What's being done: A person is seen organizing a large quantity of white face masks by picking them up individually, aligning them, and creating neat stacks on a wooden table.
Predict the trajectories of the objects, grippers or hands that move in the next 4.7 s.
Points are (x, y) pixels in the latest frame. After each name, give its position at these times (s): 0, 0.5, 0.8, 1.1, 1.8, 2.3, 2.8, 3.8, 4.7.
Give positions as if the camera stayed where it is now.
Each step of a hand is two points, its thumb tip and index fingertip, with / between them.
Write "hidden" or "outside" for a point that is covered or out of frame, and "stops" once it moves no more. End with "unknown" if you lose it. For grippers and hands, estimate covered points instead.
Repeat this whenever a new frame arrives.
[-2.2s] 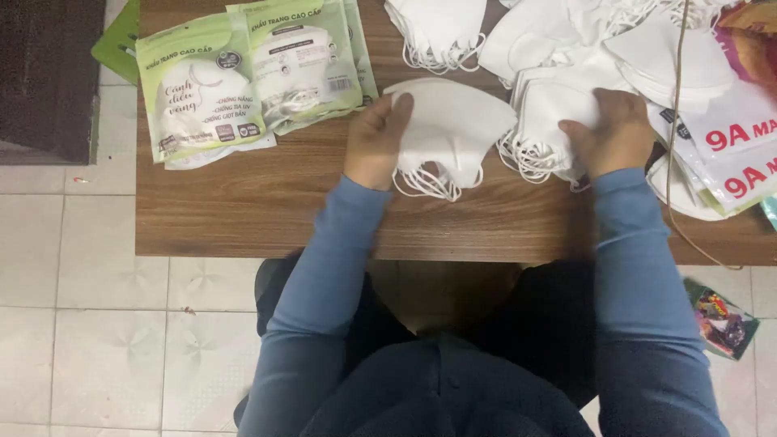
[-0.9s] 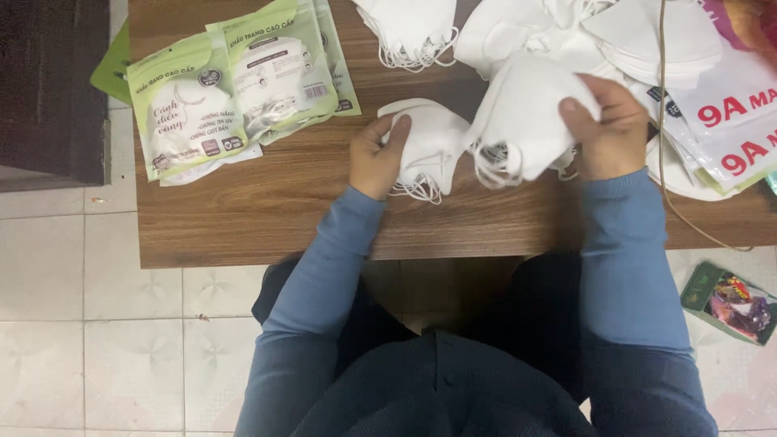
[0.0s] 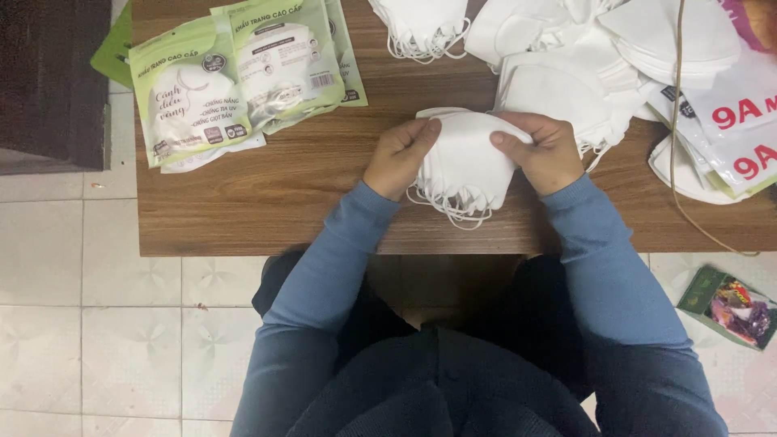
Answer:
stack of white face masks: (465, 160) (470, 158) (466, 161) (458, 154) (458, 157) (450, 162) (443, 168) (446, 166) (453, 148)
left hand: (443, 119)/(456, 126) (438, 115)/(449, 118) (456, 129)/(454, 125) (433, 126)/(433, 116) (430, 134)/(444, 125) (442, 133)/(438, 126) (422, 115)/(425, 117) (385, 81)/(429, 94) (440, 109)/(444, 115)
right hand: (489, 134)/(496, 116) (505, 124)/(506, 113) (488, 129)/(492, 124) (553, 112)/(579, 79) (566, 104)/(586, 85) (484, 137)/(498, 109) (454, 164)/(462, 141) (460, 175)/(457, 150) (487, 152)/(477, 122)

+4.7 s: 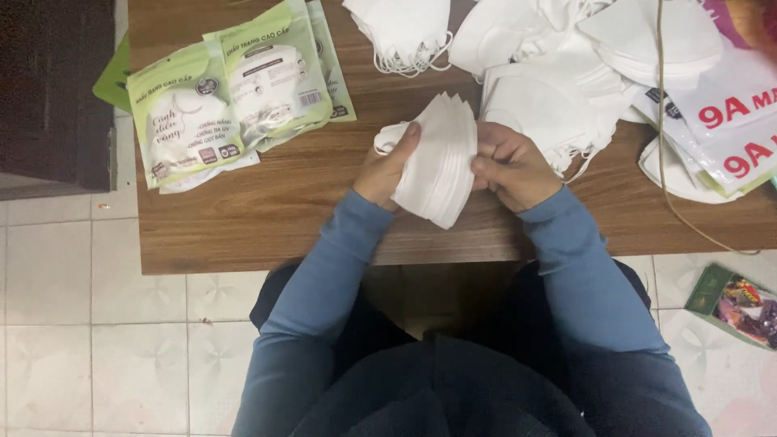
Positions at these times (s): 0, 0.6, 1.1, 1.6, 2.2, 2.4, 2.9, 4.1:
left hand: (422, 123)/(427, 128) (418, 123)/(444, 126) (420, 125)/(448, 127) (421, 124)/(448, 127) (421, 125)/(440, 129) (420, 123)/(436, 128) stops
right hand: (469, 163)/(459, 134) (464, 165)/(467, 110) (478, 155)/(473, 114) (473, 154)/(469, 129) (481, 148)/(468, 144) (473, 154)/(468, 130) (470, 160)/(470, 126) (468, 164)/(467, 131)

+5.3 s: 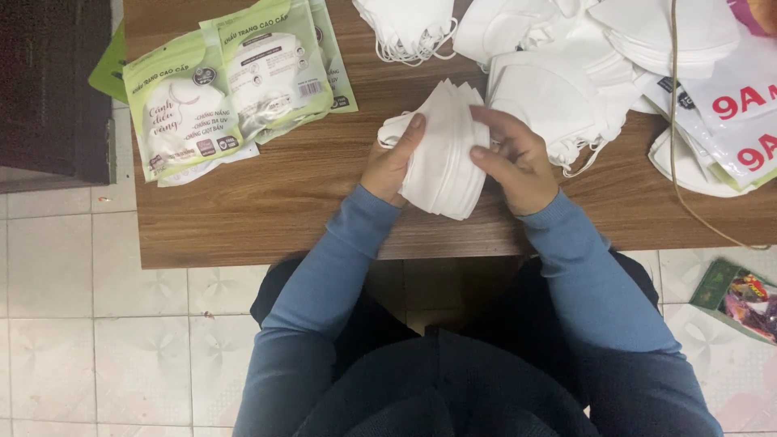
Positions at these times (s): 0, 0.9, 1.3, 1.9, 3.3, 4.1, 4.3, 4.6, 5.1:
stack of white face masks: (443, 151) (443, 149) (491, 112) (479, 107) (237, 19) (538, 107) (548, 109) (562, 108) (591, 99)
white 9A MASK plastic bag: (741, 78) (741, 78) (741, 78) (741, 78) (523, 53) (421, 148) (424, 150) (434, 161) (408, 37)
left hand: (425, 111)/(432, 118) (428, 114)/(427, 121) (427, 123)/(395, 90) (449, 144)/(447, 110) (251, 80)/(261, 55) (383, 124)/(373, 107) (378, 140)/(362, 113) (384, 145)/(375, 142) (388, 125)/(380, 103)
right hand: (474, 149)/(475, 109) (472, 145)/(472, 107) (536, 111)/(575, 51) (502, 127)/(552, 75) (493, 130)/(489, 112) (532, 100)/(542, 74) (541, 103)/(554, 75) (548, 101)/(564, 70) (576, 91)/(594, 62)

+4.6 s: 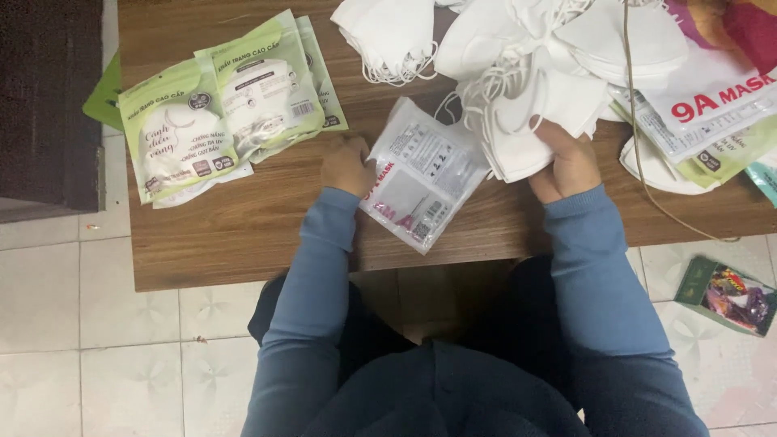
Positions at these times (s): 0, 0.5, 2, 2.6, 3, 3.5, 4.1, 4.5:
stack of white face masks: (534, 117) (559, 107) (568, 110) (455, 164) (446, 170) (454, 171) (473, 189) hidden
white 9A MASK plastic bag: (421, 174) (392, 59) (413, 150) (399, 172) (387, 163) (393, 145) (468, 162) (442, 164)
left hand: (374, 159)/(365, 157) (377, 138)/(369, 118) (434, 190)/(441, 181) (431, 167)/(433, 154) (416, 158)/(405, 139) (442, 167)/(423, 136) (456, 163)/(437, 156) (416, 171)/(402, 157)
right hand: (521, 110)/(534, 83) (545, 100)/(559, 75) (573, 117)/(568, 76) (450, 165)/(452, 140) (451, 170)/(451, 146) (436, 178)/(433, 163) (465, 157)/(457, 154) (469, 139)/(456, 146)

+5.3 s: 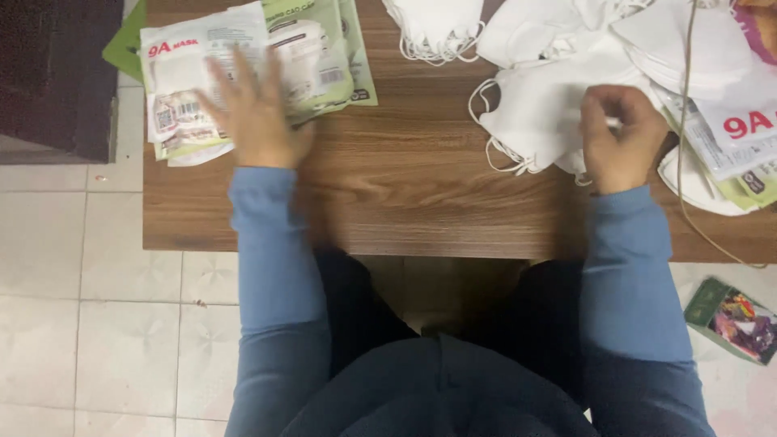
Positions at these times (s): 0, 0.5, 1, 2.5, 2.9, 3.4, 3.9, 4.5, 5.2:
small stack of white face masks: hidden (528, 108) (543, 99) (535, 131) (473, 203) (463, 168) (462, 141) (474, 182) (449, 154)
left hand: (312, 129)/(271, 46) (454, 185)/(468, 144) (448, 179)/(447, 152) (419, 152)/(426, 145) (481, 170)/(482, 149) (445, 130)/(451, 129) (456, 132)/(457, 124) (456, 146)/(461, 139) (438, 136)/(446, 131)
right hand: (592, 100)/(589, 97) (531, 119)/(578, 58) (543, 107)/(573, 74) (562, 125)/(572, 114) (489, 187)/(488, 181) (557, 117)/(580, 97) (523, 133)/(526, 114) (502, 163)/(508, 148) (557, 115)/(568, 104)

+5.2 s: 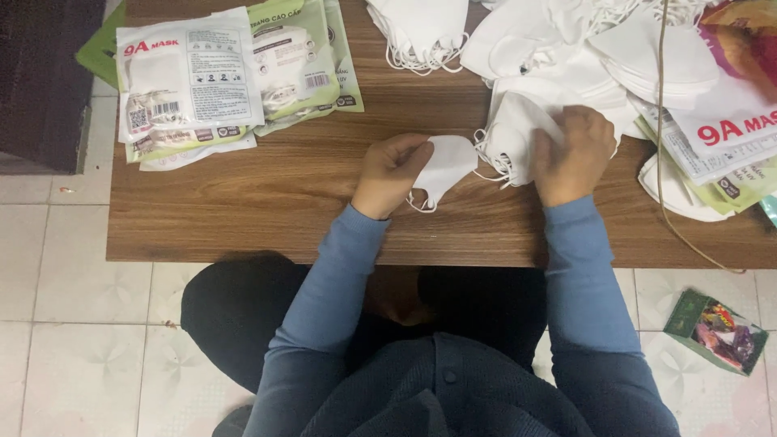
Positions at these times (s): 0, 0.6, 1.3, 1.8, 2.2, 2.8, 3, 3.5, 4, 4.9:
small stack of white face masks: (442, 165) (472, 175) (448, 161) (442, 157) (439, 158) (460, 190) (460, 186) (452, 173) (442, 164) (456, 188)
left hand: (431, 147)/(438, 142) (434, 143)/(442, 138) (426, 142)/(430, 137) (428, 139)/(435, 132) (423, 140)/(432, 135) (439, 146)/(446, 141) (436, 148)/(445, 145) (435, 149)/(440, 141) (421, 143)/(428, 135) (445, 159)/(447, 148)
right hand: (546, 129)/(557, 119) (501, 171)/(510, 165) (536, 141)/(550, 131) (537, 150)/(561, 132) (538, 154)/(553, 134) (472, 194)/(483, 179) (470, 184)/(481, 175) (502, 145)/(516, 133) (544, 122)/(552, 113) (467, 169)/(477, 160)

